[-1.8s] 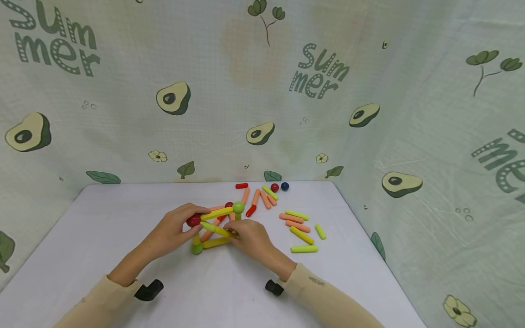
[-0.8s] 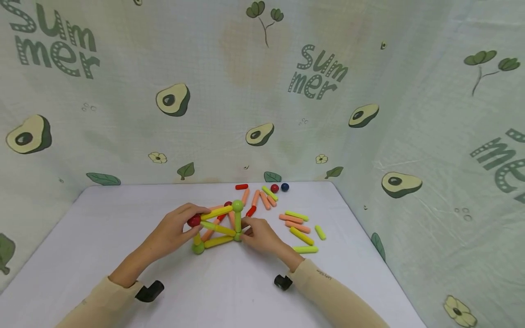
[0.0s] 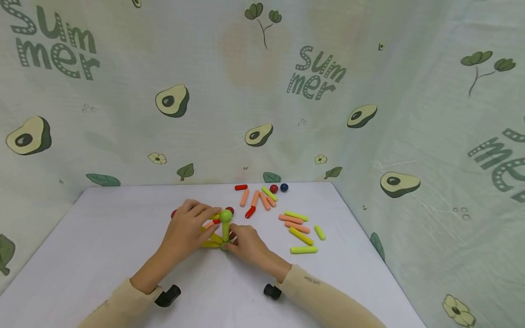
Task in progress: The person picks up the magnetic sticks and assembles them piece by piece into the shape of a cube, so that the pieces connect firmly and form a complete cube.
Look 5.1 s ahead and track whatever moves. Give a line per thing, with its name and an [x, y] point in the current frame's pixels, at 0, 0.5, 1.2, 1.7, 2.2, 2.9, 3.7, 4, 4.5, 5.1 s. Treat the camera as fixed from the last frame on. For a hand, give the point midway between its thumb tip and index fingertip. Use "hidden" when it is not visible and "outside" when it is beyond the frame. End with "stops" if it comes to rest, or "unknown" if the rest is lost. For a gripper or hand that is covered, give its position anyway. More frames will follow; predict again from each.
magnetic stick-and-ball cube frame: [210, 230] [211, 229] [214, 224] [218, 224] stops
pink magnetic stick: [290, 219] [290, 219] [290, 219] [290, 219] [288, 218] [254, 211] [220, 215] stops
dark blue magnetic ball: [284, 187] [284, 187] [284, 187] [284, 187] [284, 187] [284, 187] [284, 187] [284, 187] [284, 187] [273, 188]
left hand: [217, 222] [218, 224] [210, 228] [199, 223] [198, 223] [203, 223] [207, 222] stops
right hand: [225, 246] [228, 220] [236, 231] [238, 244] [284, 218] [253, 215] [223, 218] [258, 191] [284, 189] [272, 192]

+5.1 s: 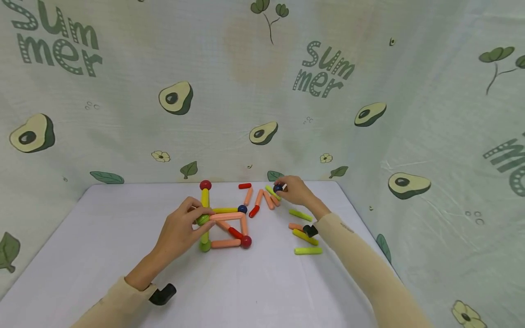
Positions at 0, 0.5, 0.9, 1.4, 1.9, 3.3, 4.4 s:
dark blue magnetic ball: [278, 188] [251, 213] [251, 215] [252, 215] [251, 215] [250, 215] [253, 211]
pink magnetic stick: [298, 227] hidden hidden hidden [300, 228] [250, 231] [250, 226]
left hand: [212, 222] [212, 223] [226, 223] [237, 224] [236, 223] [236, 223] [214, 224]
right hand: [276, 192] [250, 217] [249, 218] [256, 217] [294, 228] [250, 228] [269, 215]

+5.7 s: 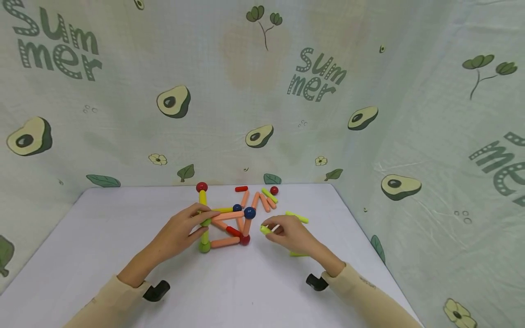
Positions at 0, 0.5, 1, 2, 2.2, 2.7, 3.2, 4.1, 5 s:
short lime magnetic stick: [267, 231] [220, 232] [216, 228] [218, 227] [217, 227] [217, 226] [217, 227] [215, 222] [214, 219]
yellow magnetic stick: [301, 239] [301, 239] [301, 239] [298, 238] [299, 238] [260, 237] [233, 237] [230, 230] [230, 226]
right hand: [264, 235] [217, 234] [214, 231] [296, 237] [297, 239] [255, 241] [227, 240] [225, 232] [242, 230]

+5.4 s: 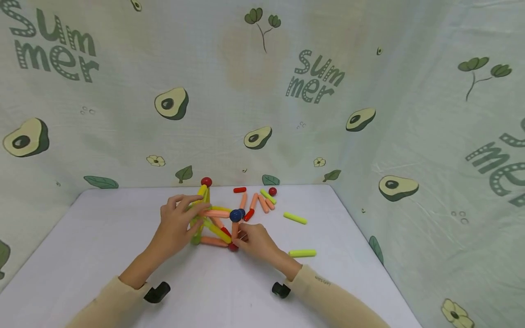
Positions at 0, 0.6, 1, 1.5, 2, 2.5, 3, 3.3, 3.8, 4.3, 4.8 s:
pink magnetic stick: [216, 213] [207, 210] [201, 208] [194, 205] [201, 202] stops
dark blue magnetic ball: [235, 216] [225, 223] [221, 225] [206, 228] [197, 223] stops
pink magnetic stick: [235, 231] [224, 239] [221, 240] [206, 245] [199, 239] stops
yellow magnetic stick: [221, 235] [215, 242] [212, 244] hidden hidden hidden hidden hidden hidden hidden hidden
pink magnetic stick: [244, 200] [244, 200] [248, 205] [251, 217] [255, 230] [258, 243] [257, 243] [257, 243] [237, 222] [214, 220] [216, 218]
left hand: [206, 217] [222, 228] [220, 230] [207, 233] [199, 228] [198, 226] [200, 226] [199, 226] [198, 227] [202, 227] [204, 226]
right hand: [233, 243] [234, 233] [236, 227] [239, 242] [240, 250] [261, 244] [248, 249] [248, 250] [229, 227] [208, 227] [242, 219]

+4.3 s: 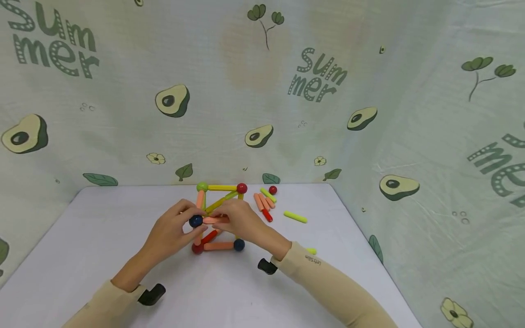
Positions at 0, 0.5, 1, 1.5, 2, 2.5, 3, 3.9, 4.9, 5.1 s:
red magnetic ball: [273, 190] [273, 190] [273, 190] [274, 190] [277, 193] [246, 215] stops
long lime magnetic stick: [295, 217] [295, 217] [295, 217] [295, 217] [295, 217] [295, 217] [295, 217] [292, 216] [244, 232] [243, 232]
left hand: [203, 226] [205, 225] [206, 225] [206, 225] [205, 225] [206, 225] [230, 224] stops
right hand: [209, 225] [243, 218] [284, 203] [276, 192] [274, 196] [244, 219] [241, 220] [290, 219] [242, 233] [240, 234]

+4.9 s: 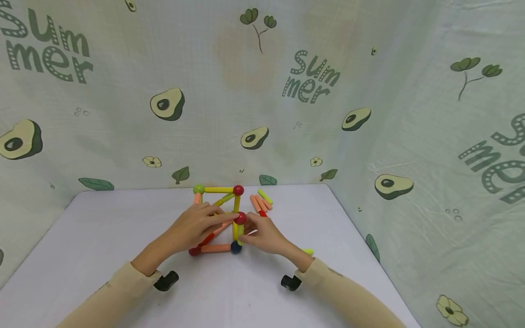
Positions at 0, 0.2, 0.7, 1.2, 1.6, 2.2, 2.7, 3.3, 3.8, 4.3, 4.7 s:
pink magnetic stick: [255, 203] [255, 203] [255, 203] [255, 203] [255, 203] [255, 202] [250, 203] [244, 240] [209, 233] [211, 233] [214, 233]
left hand: [226, 225] [227, 226] [209, 222] [205, 228] stops
right hand: [239, 235] [237, 235] [237, 230] [270, 213] [268, 207] [253, 204] [255, 209] [249, 246] [210, 236] [229, 240] [266, 221]

